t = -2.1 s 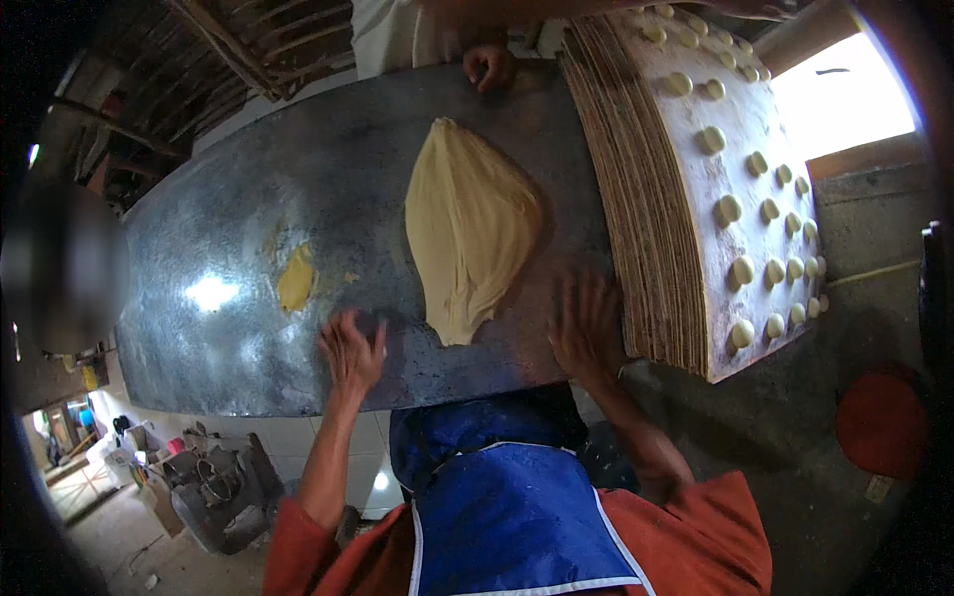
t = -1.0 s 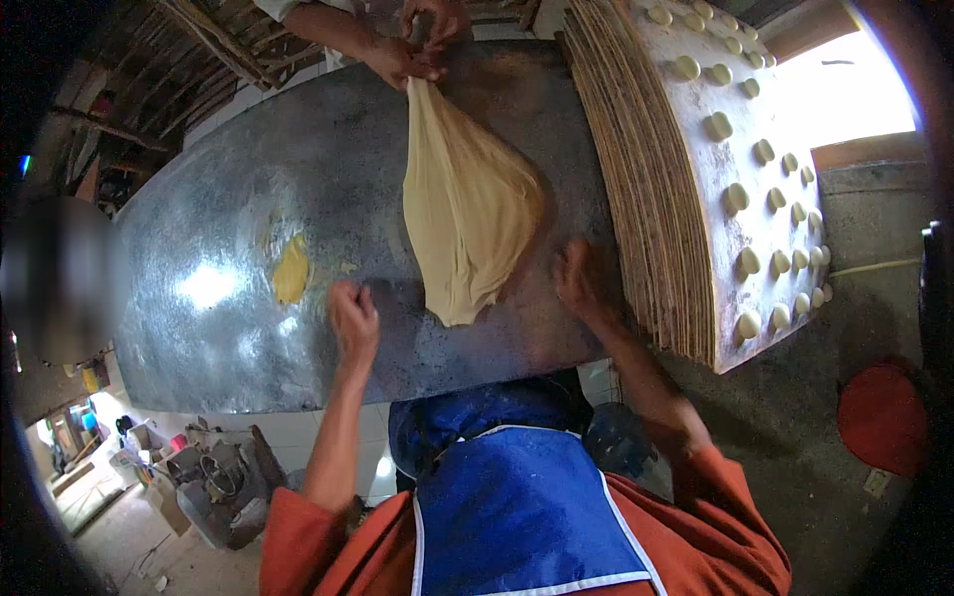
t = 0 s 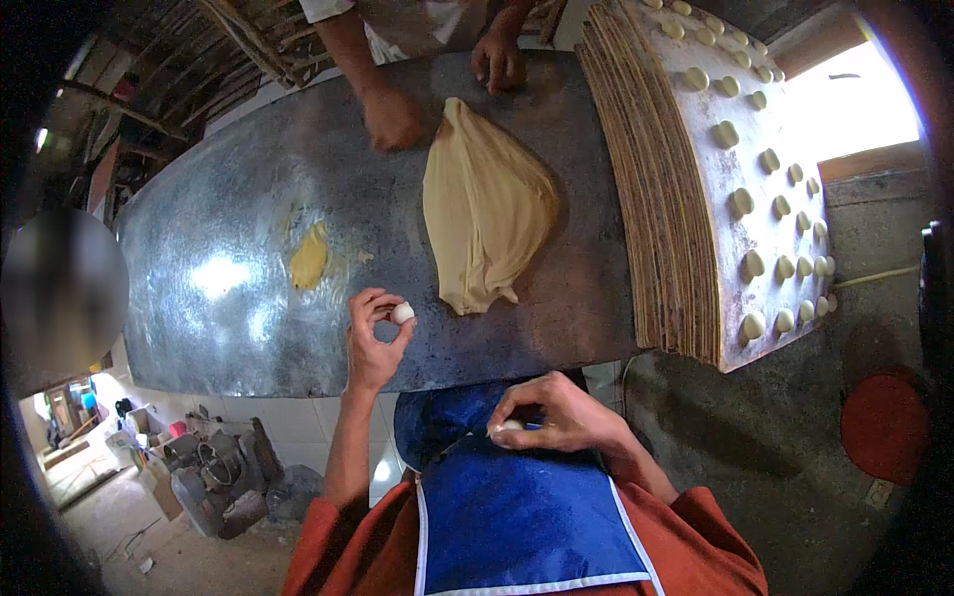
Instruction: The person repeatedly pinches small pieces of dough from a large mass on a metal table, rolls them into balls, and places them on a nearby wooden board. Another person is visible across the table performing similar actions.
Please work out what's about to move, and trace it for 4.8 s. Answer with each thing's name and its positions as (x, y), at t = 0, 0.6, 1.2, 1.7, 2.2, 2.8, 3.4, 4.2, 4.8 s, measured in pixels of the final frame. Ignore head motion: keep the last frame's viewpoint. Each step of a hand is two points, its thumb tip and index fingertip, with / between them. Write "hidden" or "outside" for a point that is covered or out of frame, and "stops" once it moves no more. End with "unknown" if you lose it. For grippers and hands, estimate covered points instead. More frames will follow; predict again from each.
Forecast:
large dough mass: (486, 206) (486, 206) (486, 206) (486, 206) (486, 206) (486, 206) (486, 206) (478, 204) (508, 194)
small dough ball: (401, 313) (391, 322) (409, 332) (377, 321) (397, 320) (816, 192) hidden hidden hidden
small dough ball: (508, 429) (575, 327) (541, 327) hidden hidden (860, 228) hidden hidden hidden
left hand: (409, 326)/(381, 296) (416, 298)/(401, 296) (406, 303)/(390, 301) (394, 319)/(382, 320) (409, 334)/(425, 317) (822, 199)/(841, 181) (523, 163)/(524, 106) (464, 348)/(463, 336) (455, 326)/(462, 321)
right hand: (507, 410)/(506, 397) (546, 314)/(558, 297) (547, 302)/(558, 289) (561, 301)/(569, 290) (553, 333)/(556, 324) (872, 243)/(899, 254) (793, 345)/(810, 325) (465, 303)/(460, 314) (412, 359)/(397, 339)

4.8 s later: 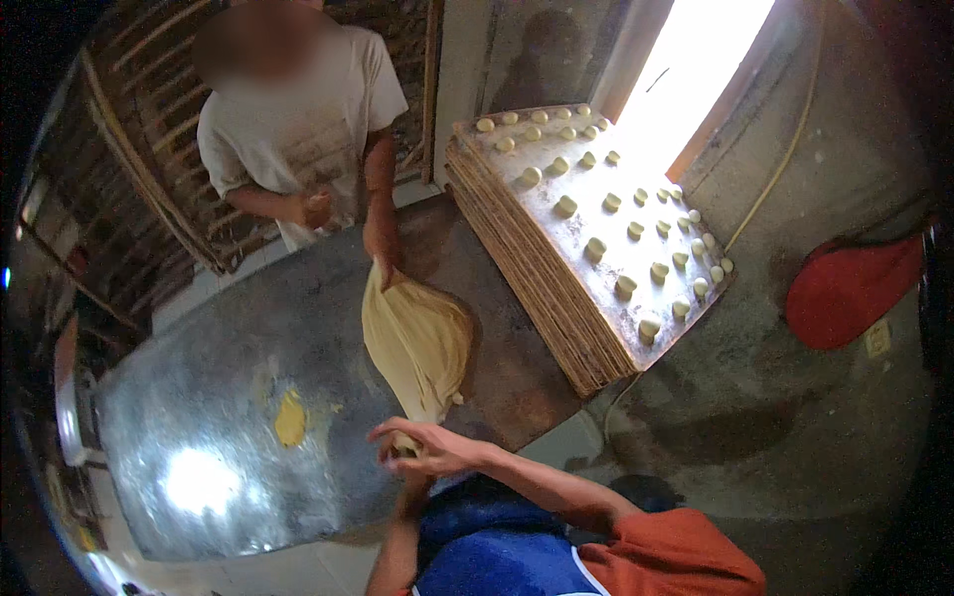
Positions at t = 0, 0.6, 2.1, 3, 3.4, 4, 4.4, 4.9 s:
small dough ball: hidden hidden (356, 473) (539, 352) (640, 269) (368, 458) stops
small dough ball: (404, 446) hidden hidden hidden (683, 314) (561, 416) (483, 465) (510, 398)
left hand: (427, 446)/(432, 441) (378, 462)/(366, 456) (366, 440)/(358, 440) (532, 322)/(537, 301) (650, 273)/(678, 246) (480, 460)/(433, 406) (470, 465)/(467, 456) (432, 399)/(425, 389)
right hand: (398, 468)/(381, 459) (484, 413)/(484, 400) (481, 405)/(486, 397) (490, 411)/(498, 399) (679, 324)/(713, 287) (503, 460)/(479, 435) (485, 473)/(472, 455) (509, 402)/(510, 391)

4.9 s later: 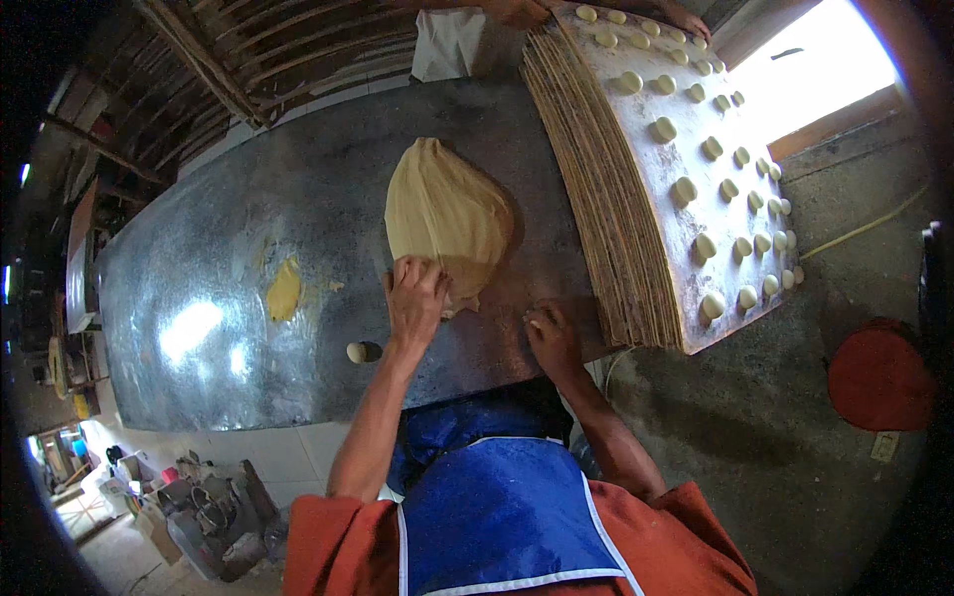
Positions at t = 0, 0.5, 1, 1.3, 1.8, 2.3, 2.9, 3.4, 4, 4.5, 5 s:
small dough ball: (358, 352) (389, 347) (375, 352) (368, 355) (435, 322) (545, 269) (702, 244) stops
small dough ball: (531, 317) (531, 312) (531, 307) (539, 328) hidden hidden (713, 306) stops
small dough ball: hidden hidden hidden hidden hidden hidden hidden hidden hidden (452, 383) (419, 371)
left hand: (445, 300)/(440, 287) (382, 325)/(370, 322) (380, 326)/(370, 325) (385, 328)/(374, 328) (375, 339)/(359, 333) (522, 301)/(560, 277) (448, 298)/(433, 275) (445, 317)/(443, 292) (459, 319)/(485, 332) (452, 336)/(464, 340) (453, 414)/(449, 414)
right hand: (529, 324)/(533, 312) (501, 327)/(506, 303) (515, 315)/(524, 305) (511, 330)/(519, 319) (523, 317)/(530, 313) (540, 357)/(546, 336) (662, 411)/(700, 375) (482, 334)/(468, 343) (471, 346)/(476, 345) (453, 412)/(431, 385) (436, 350)/(432, 346)

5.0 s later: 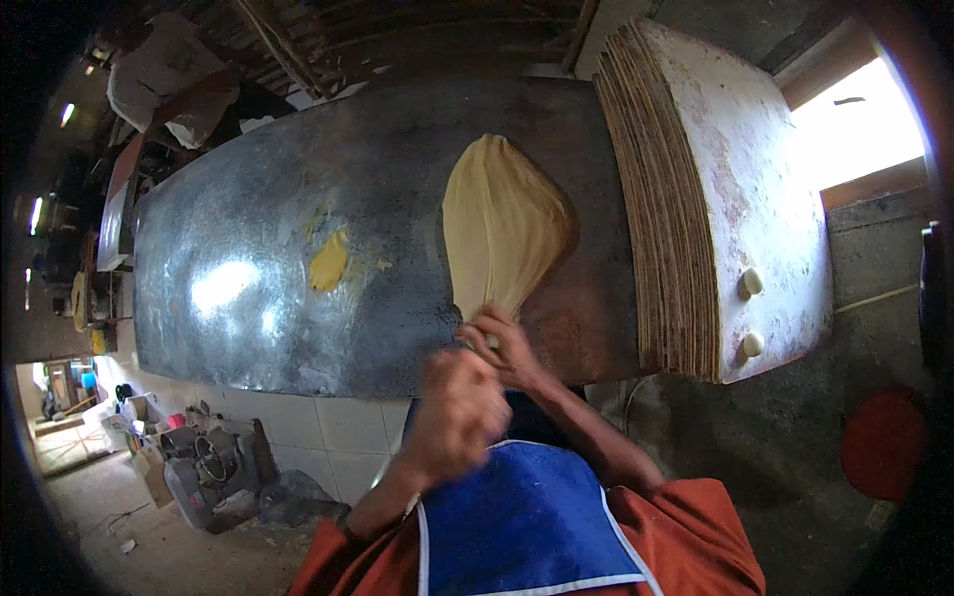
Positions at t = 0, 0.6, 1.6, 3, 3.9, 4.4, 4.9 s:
small dough ball: (454, 362) (421, 343) (434, 336) (477, 307) (781, 291) stops
small dough ball: (490, 340) (559, 358) hidden hidden (781, 343) stops
left hand: (484, 410)/(479, 410) (436, 317)/(419, 317) (430, 309)/(416, 310) (473, 338)/(492, 327) (456, 291)/(441, 263) (475, 349)/(473, 331) (495, 313)/(497, 324)
right hand: (474, 344)/(471, 339) (538, 336)/(550, 323) (544, 312)/(554, 305) (564, 353)/(569, 338) (649, 407)/(679, 382) (485, 319)/(467, 338) (499, 401)/(497, 401)

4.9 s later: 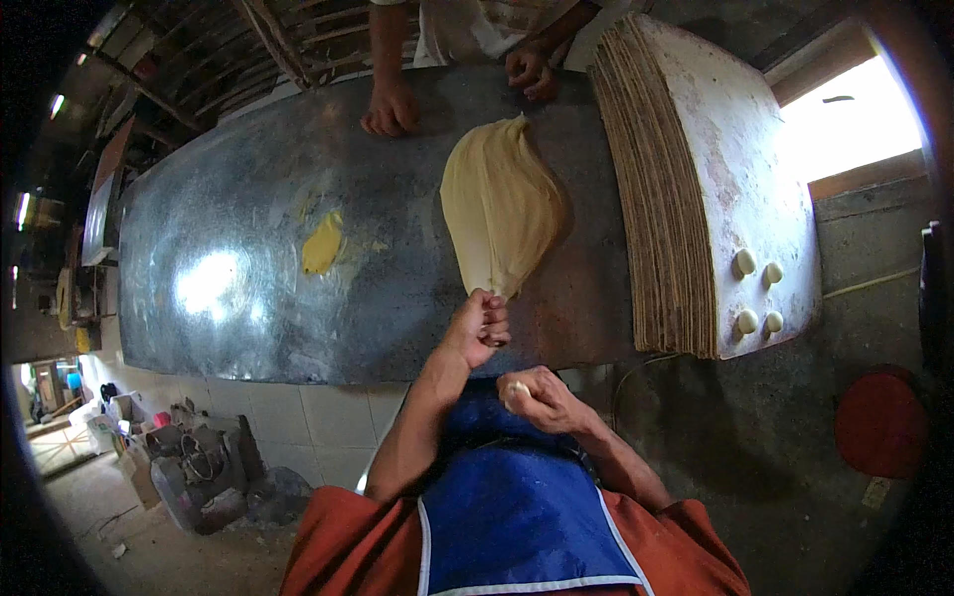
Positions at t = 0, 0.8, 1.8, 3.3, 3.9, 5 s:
small dough ball: hidden (399, 331) hidden (404, 322) (817, 263) (794, 281)
small dough ball: (517, 393) (570, 335) hidden hidden (763, 346) (793, 319)
left hand: (490, 296)/(493, 306) (419, 303)/(406, 294) (442, 296)/(427, 295) (416, 320)/(409, 305) (800, 272)/(846, 267) (500, 311)/(517, 321)
right hand: (500, 382)/(496, 382) (559, 308)/(568, 296) (542, 298)/(553, 293) (551, 304)/(554, 306) (771, 357)/(797, 346) (518, 331)/(521, 315)

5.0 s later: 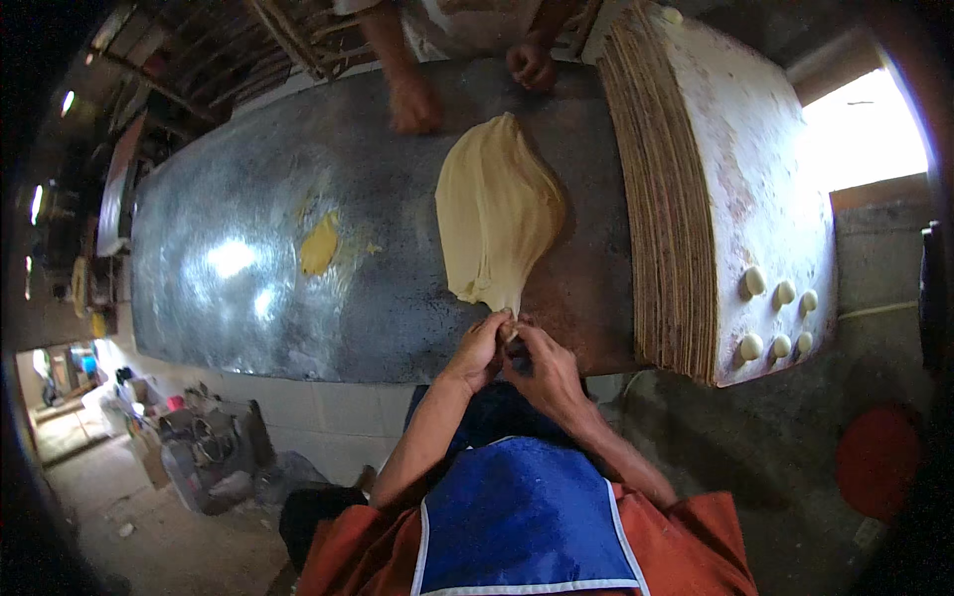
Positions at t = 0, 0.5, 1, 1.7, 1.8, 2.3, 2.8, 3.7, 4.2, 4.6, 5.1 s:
small dough ball: hidden hidden hidden hidden hidden (410, 321) (412, 325) (416, 330) (387, 330) (850, 291) (856, 318)
small dough ball: hidden hidden (438, 309) (510, 326) (519, 328) (562, 337) (560, 336) (558, 333) (656, 341) (747, 346) (850, 349)
left hand: (495, 317)/(513, 327) (505, 290)/(523, 309) (497, 343)/(496, 348) (412, 273)/(389, 260) (423, 284)/(403, 275) (427, 294)/(413, 291) (417, 289)/(401, 288) (418, 301)/(406, 301) (398, 331)/(409, 315) (821, 288)/(864, 285) (799, 273)/(834, 248)
right hand: (511, 339)/(515, 322) (516, 341)/(524, 351) (435, 308)/(440, 317) (543, 290)/(559, 277) (526, 307)/(542, 294) (540, 315)/(555, 306) (543, 304)/(553, 296) (552, 308)/(563, 301) (561, 323)/(569, 317) (744, 388)/(763, 379) (815, 385)/(849, 398)

